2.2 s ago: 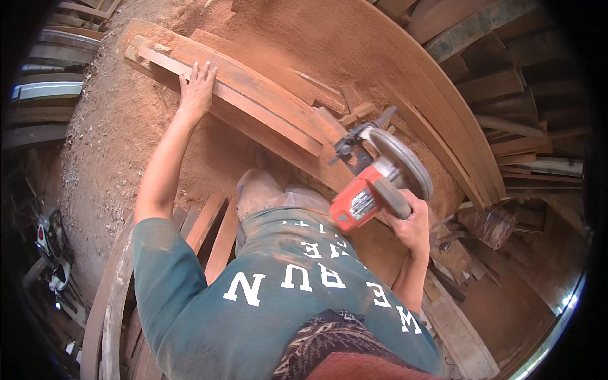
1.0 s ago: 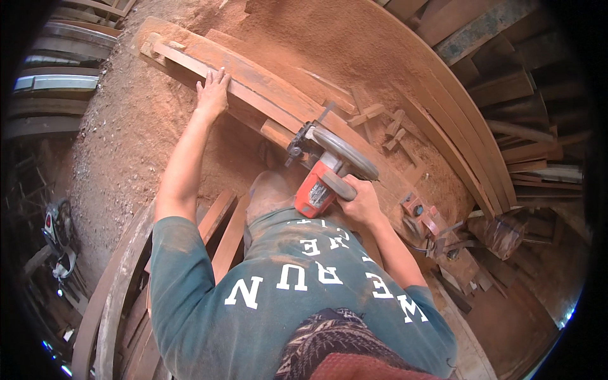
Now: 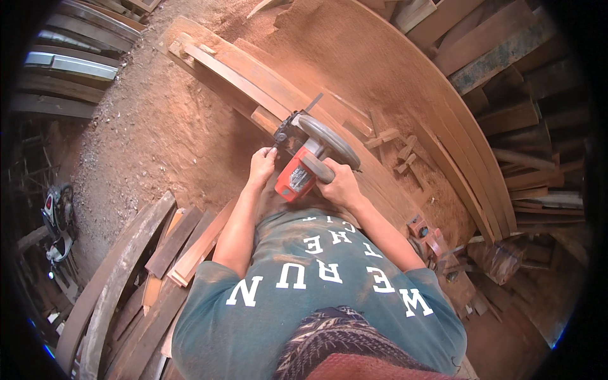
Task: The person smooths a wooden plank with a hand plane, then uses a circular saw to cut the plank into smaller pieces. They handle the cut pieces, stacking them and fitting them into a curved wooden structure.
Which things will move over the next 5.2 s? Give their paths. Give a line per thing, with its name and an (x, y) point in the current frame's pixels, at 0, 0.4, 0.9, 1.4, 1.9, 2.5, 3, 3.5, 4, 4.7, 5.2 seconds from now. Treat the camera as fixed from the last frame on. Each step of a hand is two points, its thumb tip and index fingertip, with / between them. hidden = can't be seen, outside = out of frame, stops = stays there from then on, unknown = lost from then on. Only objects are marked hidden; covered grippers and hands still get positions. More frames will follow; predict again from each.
red circular saw: (309, 157) (311, 154) (312, 150) (311, 148) (311, 146) (305, 140) (279, 121) (300, 191) (267, 222) (204, 131) (233, 125)
left hand: (274, 149)/(277, 153) (274, 146)/(277, 150) (273, 144)/(276, 147) (269, 139)/(272, 141) (265, 134)/(268, 137) (255, 128)/(259, 131) (229, 110)/(233, 113) (254, 180)/(260, 176) (258, 211)/(264, 208) (259, 222)/(249, 220) (259, 226)/(251, 224)
right hand: (318, 178)/(318, 170) (320, 178)/(319, 169) (318, 176)/(318, 167) (318, 172)/(316, 162) (316, 170)/(316, 161) (308, 169)/(309, 156) (282, 150)/(283, 137) (311, 230)/(303, 219) (283, 235)/(276, 227) (198, 139)/(194, 130) (245, 143)/(238, 140)

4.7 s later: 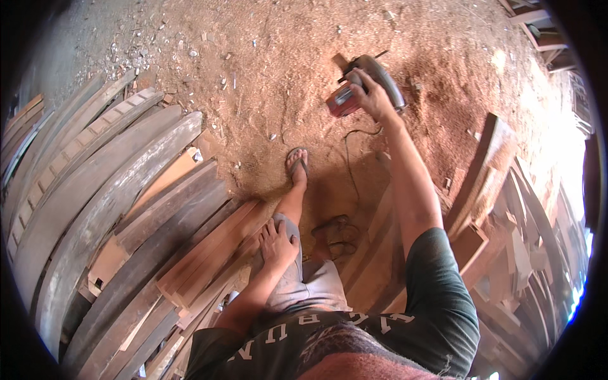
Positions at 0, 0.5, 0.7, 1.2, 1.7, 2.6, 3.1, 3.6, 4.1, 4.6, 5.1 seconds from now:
red circular saw: (364, 85) (351, 96) (342, 104) stops
wooden plank with dark edge: (467, 247) (467, 247) (467, 247) (467, 247) (467, 247) (467, 247) (467, 247) (467, 247) (467, 247) (437, 272) (435, 289)
thin wooden strip: hidden hidden hidden hidden (447, 288) (433, 261) (460, 274) (499, 273) (508, 231) stops
left hand: (294, 236)/(281, 220) (290, 240)/(278, 225) (289, 241)/(278, 226) (300, 247)/(288, 233) (302, 263)/(294, 251) (306, 286)/(299, 275) (307, 281)/(300, 270) (307, 279)/(298, 267) (304, 280)/(299, 272) (308, 284)/(301, 273) (243, 298)/(239, 295)
right hand: (353, 85)/(357, 68) (337, 121)/(332, 108) (326, 134)/(325, 123) (337, 197)/(339, 188) (442, 300)/(448, 294) (440, 300)/(440, 298) (472, 329)/(471, 325) (506, 325)/(506, 322) (491, 316)/(493, 313) (409, 303)/(423, 293) (409, 315)/(422, 310)

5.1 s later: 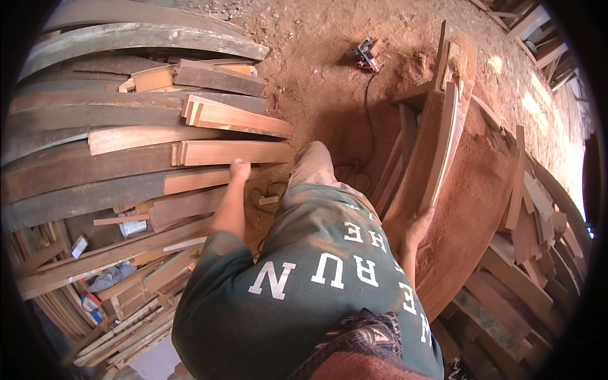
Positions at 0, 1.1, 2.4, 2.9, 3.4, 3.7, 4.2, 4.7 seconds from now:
wooden plank with dark edge: (439, 157) (429, 172) (429, 172) (429, 172) (429, 172) (429, 172) (432, 161) (419, 156)
wooden plank with black edge marks: (239, 116) (235, 120) (294, 114) (384, 116) (373, 138) (377, 164) (371, 154) (369, 142)
left hand: (247, 163)/(244, 164) (224, 116)/(211, 110) (207, 166)/(218, 160) (294, 111)/(299, 105) (366, 174)/(380, 165) (373, 184)/(388, 176) (380, 169)/(379, 168) (373, 160)/(371, 156)
right hand: (417, 214)/(432, 204) (350, 240)/(360, 238) (303, 107)/(308, 108) (389, 127)/(399, 126) (382, 191)/(395, 187) (396, 199)/(405, 196) (423, 184)/(432, 182) (408, 179)/(434, 171)

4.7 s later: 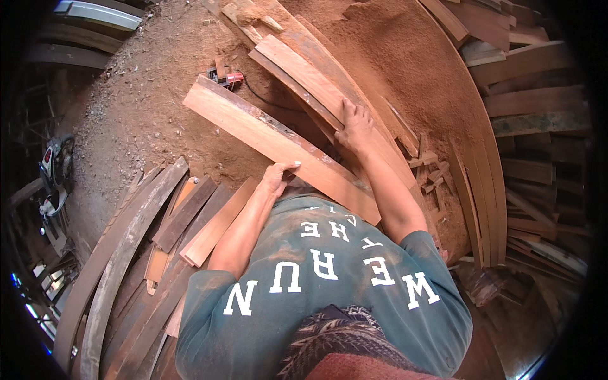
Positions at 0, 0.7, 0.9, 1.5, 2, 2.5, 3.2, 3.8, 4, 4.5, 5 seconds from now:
wooden plank with dark edge: (328, 103) (339, 98) (346, 112) (343, 115) (334, 133) (334, 117) (326, 130) (329, 132) (328, 132) (329, 137) (340, 146)
wooden plank with black edge marks: (285, 147) (291, 153) (289, 155) (295, 153) (337, 111) (365, 91) (347, 100) (347, 107) (348, 108) (352, 116) (359, 126)
left hand: (296, 164)/(295, 160) (294, 166)/(296, 160) (295, 168)/(296, 161) (302, 165)/(301, 159) (344, 139)/(341, 134) (271, 87)/(261, 81) (261, 98)/(251, 93) (271, 84)/(262, 61) (269, 77)/(263, 59) (268, 77)/(269, 64) (263, 75)/(263, 64)
right hand: (340, 133)/(348, 100) (358, 141)/(363, 105) (359, 142)/(363, 106) (346, 129)/(355, 104) (368, 122)/(371, 131) (389, 89)/(395, 97) (376, 108)/(381, 108) (373, 124)/(378, 118) (374, 124)/(379, 118) (389, 135)/(398, 126) (413, 187)/(422, 192)

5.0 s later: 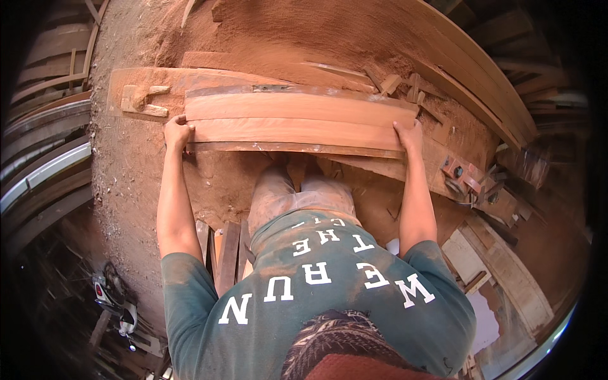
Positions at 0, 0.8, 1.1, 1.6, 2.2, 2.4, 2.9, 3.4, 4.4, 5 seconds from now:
wooden plank with dark edge: (295, 135) (295, 135) (295, 132) (301, 118) (297, 143) (295, 140) (286, 137) (263, 133) (257, 115) (261, 109)
wooden plank with black edge marks: (299, 104) (300, 104) (302, 103) (310, 97) (303, 124) (302, 122) (291, 120) (270, 116) (262, 98) (265, 88)
left hand: (192, 126)/(186, 116) (194, 118)/(185, 123) (190, 110)/(184, 112) (182, 95)/(179, 88) (187, 108)/(186, 95) (187, 110)/(186, 98) (182, 106)/(180, 93) (158, 104)/(157, 89) (142, 99)/(139, 89) (125, 90)/(123, 80)
right hand: (395, 121)/(409, 119) (394, 125)/(399, 125) (397, 122)/(406, 123) (410, 142)/(426, 141) (406, 157)/(421, 145) (407, 155)/(421, 144) (400, 162)/(411, 153) (378, 152)/(388, 143) (364, 143)/(373, 134) (392, 134)/(406, 124)

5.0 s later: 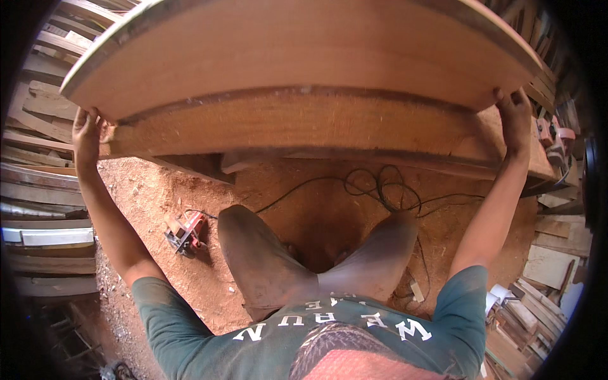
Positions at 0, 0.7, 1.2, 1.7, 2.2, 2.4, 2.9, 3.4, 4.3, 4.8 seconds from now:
wooden plank with dark edge: (299, 76) (329, 68) (322, 55) (315, 46) (310, 38) (312, 34) (286, 41) (310, 50) (312, 47) (350, 91)
wooden plank with black edge marks: (299, 28) (375, 25) (337, 2) outside outside outside outside (186, 43) outside (347, 21)
left hand: (91, 109)/(94, 98) (86, 98)/(90, 82) (45, 109)/(48, 94) unknown
right hand: (496, 87)/(498, 75) (518, 77)/(511, 65) unknown

